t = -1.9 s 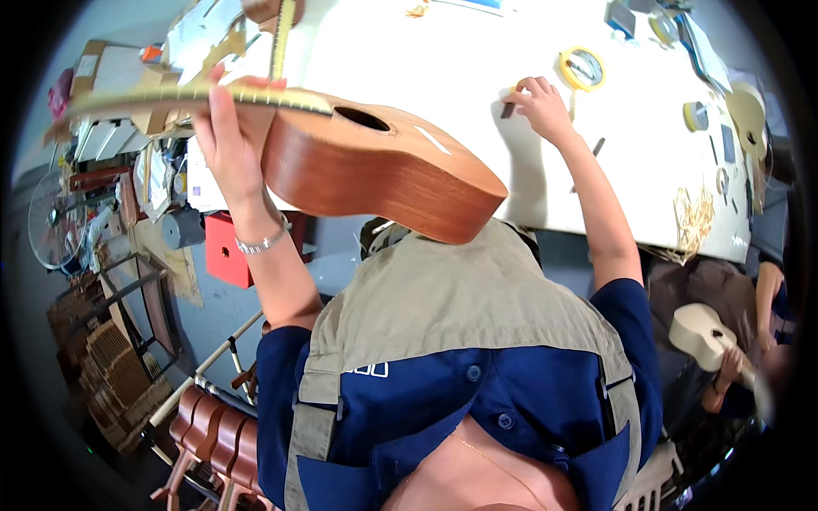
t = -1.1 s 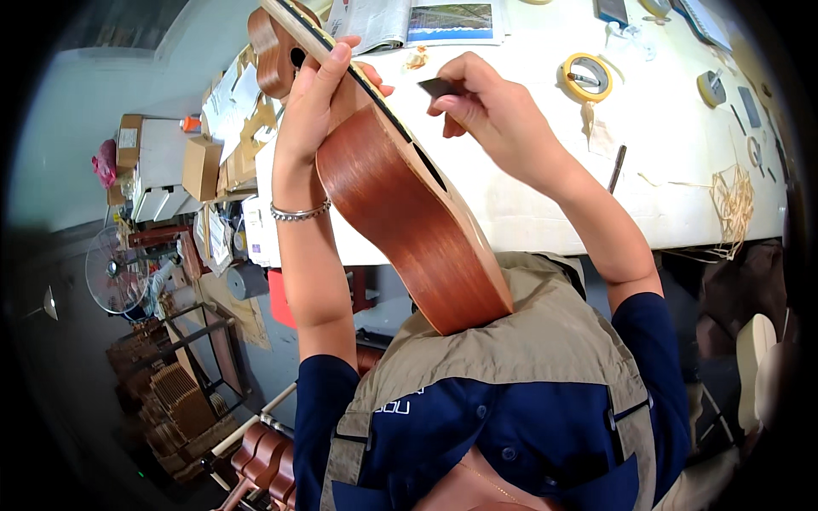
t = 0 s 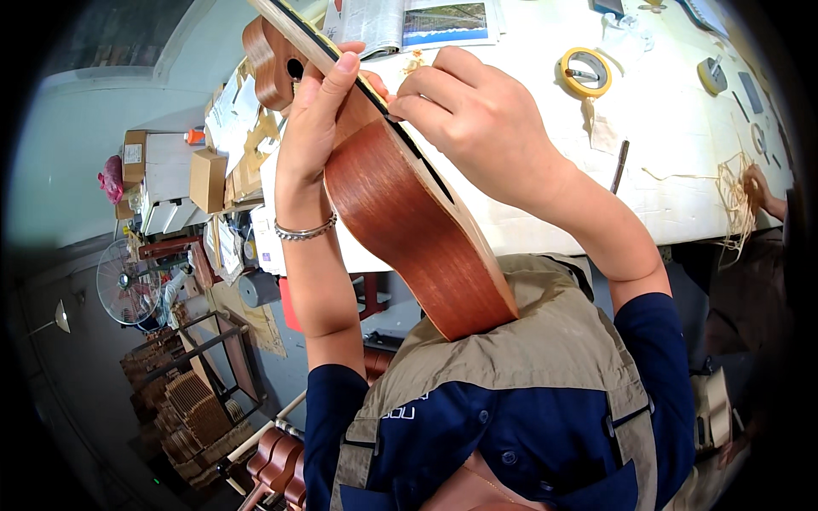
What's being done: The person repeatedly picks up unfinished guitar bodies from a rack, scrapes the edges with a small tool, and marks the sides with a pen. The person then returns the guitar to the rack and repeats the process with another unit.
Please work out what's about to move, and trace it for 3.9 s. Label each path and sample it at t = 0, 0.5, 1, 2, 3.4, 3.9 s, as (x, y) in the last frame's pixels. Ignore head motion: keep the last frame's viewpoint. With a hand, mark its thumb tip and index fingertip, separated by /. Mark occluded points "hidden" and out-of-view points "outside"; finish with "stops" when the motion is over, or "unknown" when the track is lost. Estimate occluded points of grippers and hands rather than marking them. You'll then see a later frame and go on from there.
small dark scraper: (394, 116) (398, 123) (393, 119) (462, 131) hidden hidden
yellow-handled knife: (589, 119) (589, 119) (589, 119) (589, 119) (453, 132) (450, 128)
left hand: (347, 55)/(360, 47) (350, 55)/(364, 49) (349, 56)/(363, 48) (341, 64)/(358, 57) (317, 68)/(341, 49) unknown
right hand: (430, 114)/(425, 108) (437, 120)/(433, 114) (432, 122)/(433, 119) (476, 129)/(470, 131) (404, 143)/(409, 127) (405, 138)/(413, 127)

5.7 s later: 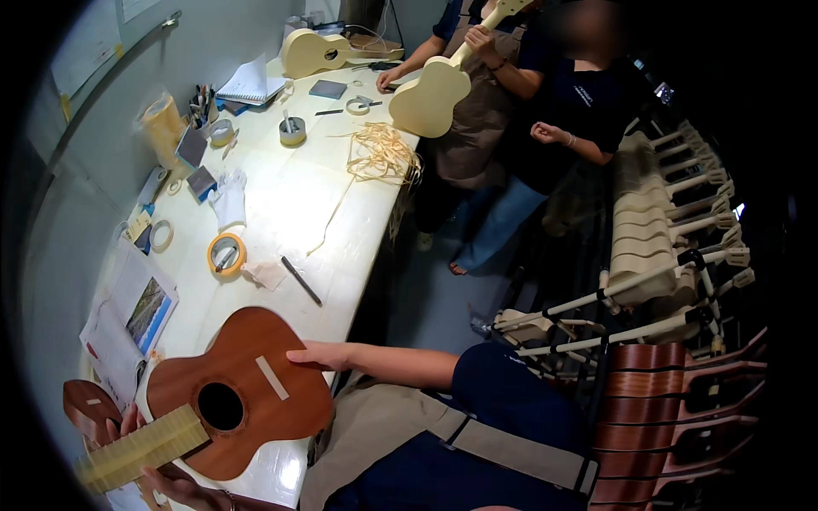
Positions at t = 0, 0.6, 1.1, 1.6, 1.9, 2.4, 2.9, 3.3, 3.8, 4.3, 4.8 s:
brown wooden ukulele: (240, 396) (233, 425) (249, 450) (270, 462) (282, 473) (291, 481) (306, 497) (272, 474) (278, 469) (261, 468) (243, 452)
left hand: (140, 467)/(108, 423) outside/(185, 496) outside outside outside outside outside/(301, 510) outside outside outside (227, 499)/(193, 500)
right hand: (283, 356)/(266, 361) (281, 364)/(263, 327) (290, 387)/(258, 348) (299, 406)/(256, 371) (300, 422)/(249, 396) (306, 441)/(244, 428) (313, 472)/(259, 475) (282, 421)/(236, 394) (295, 422)/(235, 377) (284, 403)/(224, 382) (286, 437)/(219, 398)

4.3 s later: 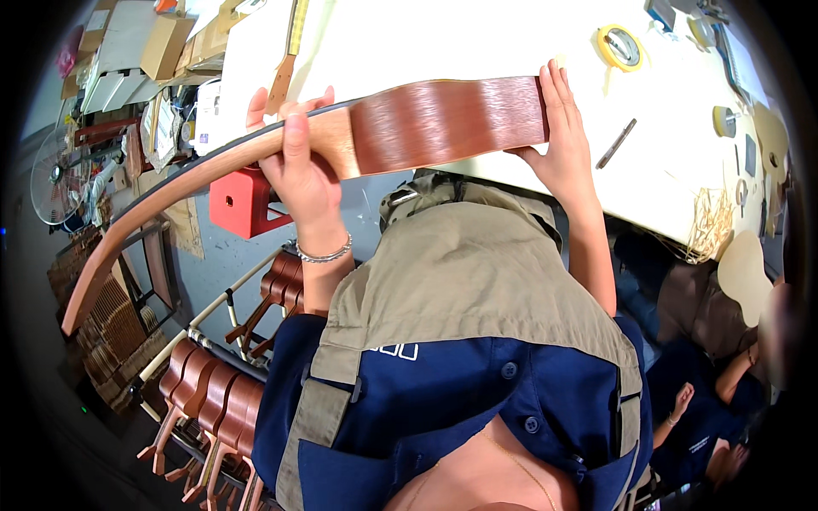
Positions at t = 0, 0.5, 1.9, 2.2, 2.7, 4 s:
brown wooden ukulele: (428, 124) (473, 106) (444, 101) (458, 106) (478, 127) (513, 116)
left hand: (296, 113)/(265, 89) (393, 87)/(339, 23) (287, 114)/(307, 90) (293, 119)/(306, 87) (317, 133)/(328, 93) (289, 71)/(301, 19)
right hand: (512, 142)/(543, 69) (480, 154)/(532, 64) (588, 137)/(541, 109) (574, 143)/(546, 117) (548, 166)/(557, 130) (597, 147)/(573, 120)

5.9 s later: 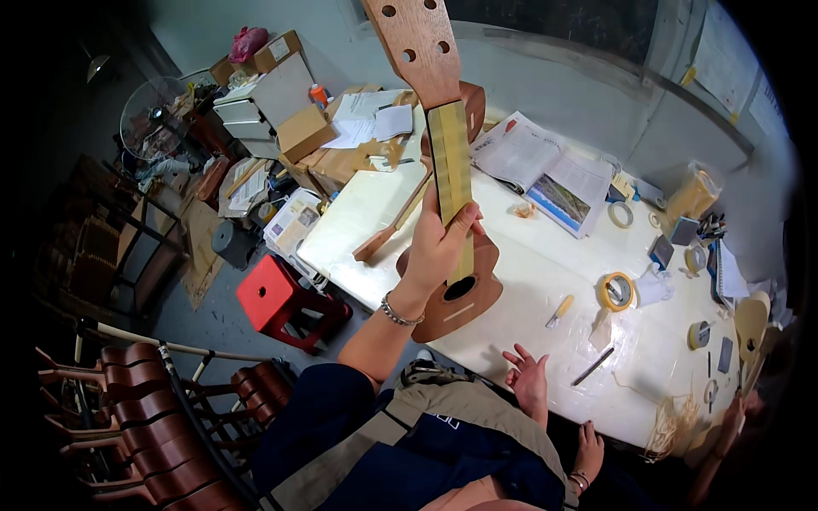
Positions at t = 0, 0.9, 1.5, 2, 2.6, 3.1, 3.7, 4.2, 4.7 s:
brown wooden ukulele: (454, 278) (464, 332) (419, 418) (352, 418) (300, 432) (296, 431) (298, 432) stops
left hand: (474, 204)/(465, 178) (457, 283)/(474, 275) (384, 414)/(403, 421) (366, 386)/(377, 393) (371, 359)/(380, 359) (369, 363)/(375, 364) (368, 356)/(374, 355) (359, 350)/(365, 348) (356, 345)/(361, 344)
right hand: (549, 352)/(515, 346) (501, 349)/(499, 346) (388, 450)/(390, 460) (325, 429)/(323, 430) (265, 417)/(262, 422) (241, 423)/(239, 422) (243, 418)/(244, 414) (237, 431)/(238, 427) (247, 437)/(251, 432)

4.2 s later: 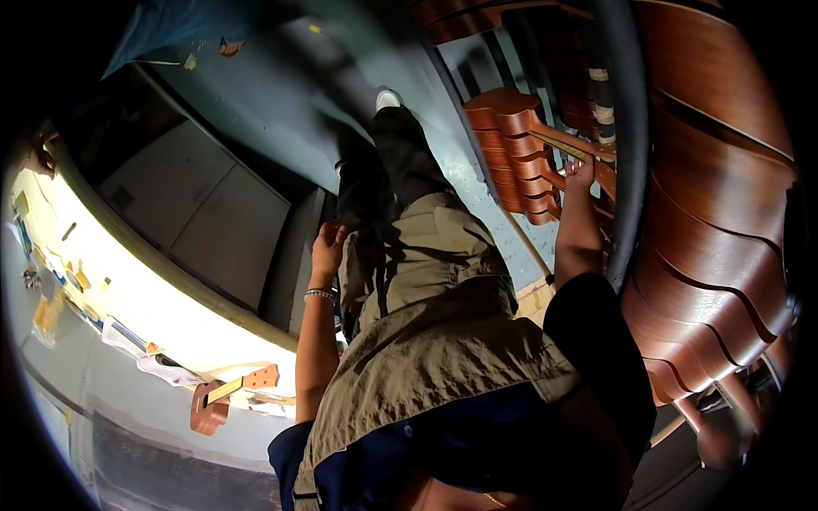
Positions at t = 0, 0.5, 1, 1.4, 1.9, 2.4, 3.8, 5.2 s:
brown wooden ukulele: (506, 129) (478, 148) (297, 111) (151, 247) (161, 329) (151, 328) (148, 355) (161, 315)
brown marker pen: (69, 231) (69, 231) (69, 231) (69, 231) (69, 231) (69, 231) (95, 328) (110, 339)
left hand: (343, 226)/(339, 221) (346, 233)/(343, 227) (387, 207)/(374, 194) (280, 181)/(241, 151) (169, 251)/(176, 253) (138, 260)/(145, 267) (140, 350)/(146, 363) (133, 386)/(138, 402)
right hand: (588, 152)/(585, 153) (577, 146)/(568, 148) (518, 117)/(498, 118) (393, 115)/(369, 126) (214, 191)/(216, 237) (73, 194)/(76, 178) (111, 357)/(119, 356) (121, 357)/(120, 360)

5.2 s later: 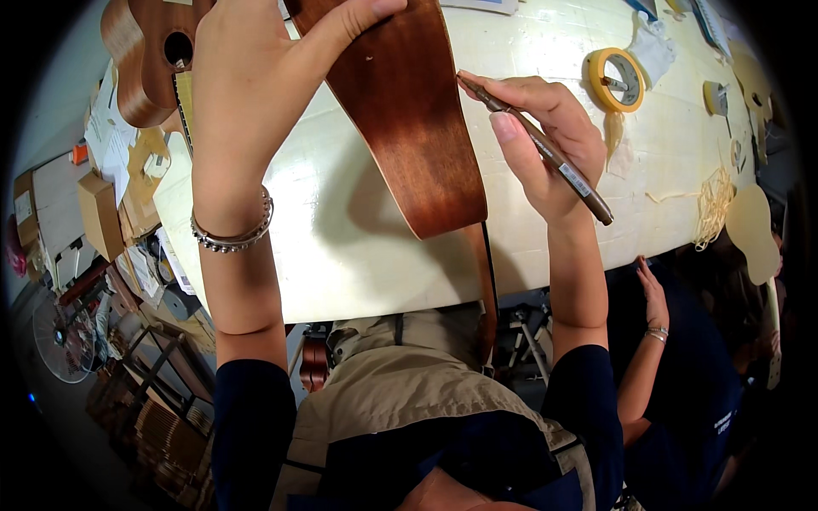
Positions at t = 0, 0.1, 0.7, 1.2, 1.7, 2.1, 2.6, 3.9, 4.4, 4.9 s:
right hand: (493, 117)/(489, 86) (493, 112)/(490, 79) (494, 119)/(492, 94) (490, 118)/(489, 92) (490, 118)/(490, 92) (490, 119)/(490, 94) (493, 124)/(490, 101) stops

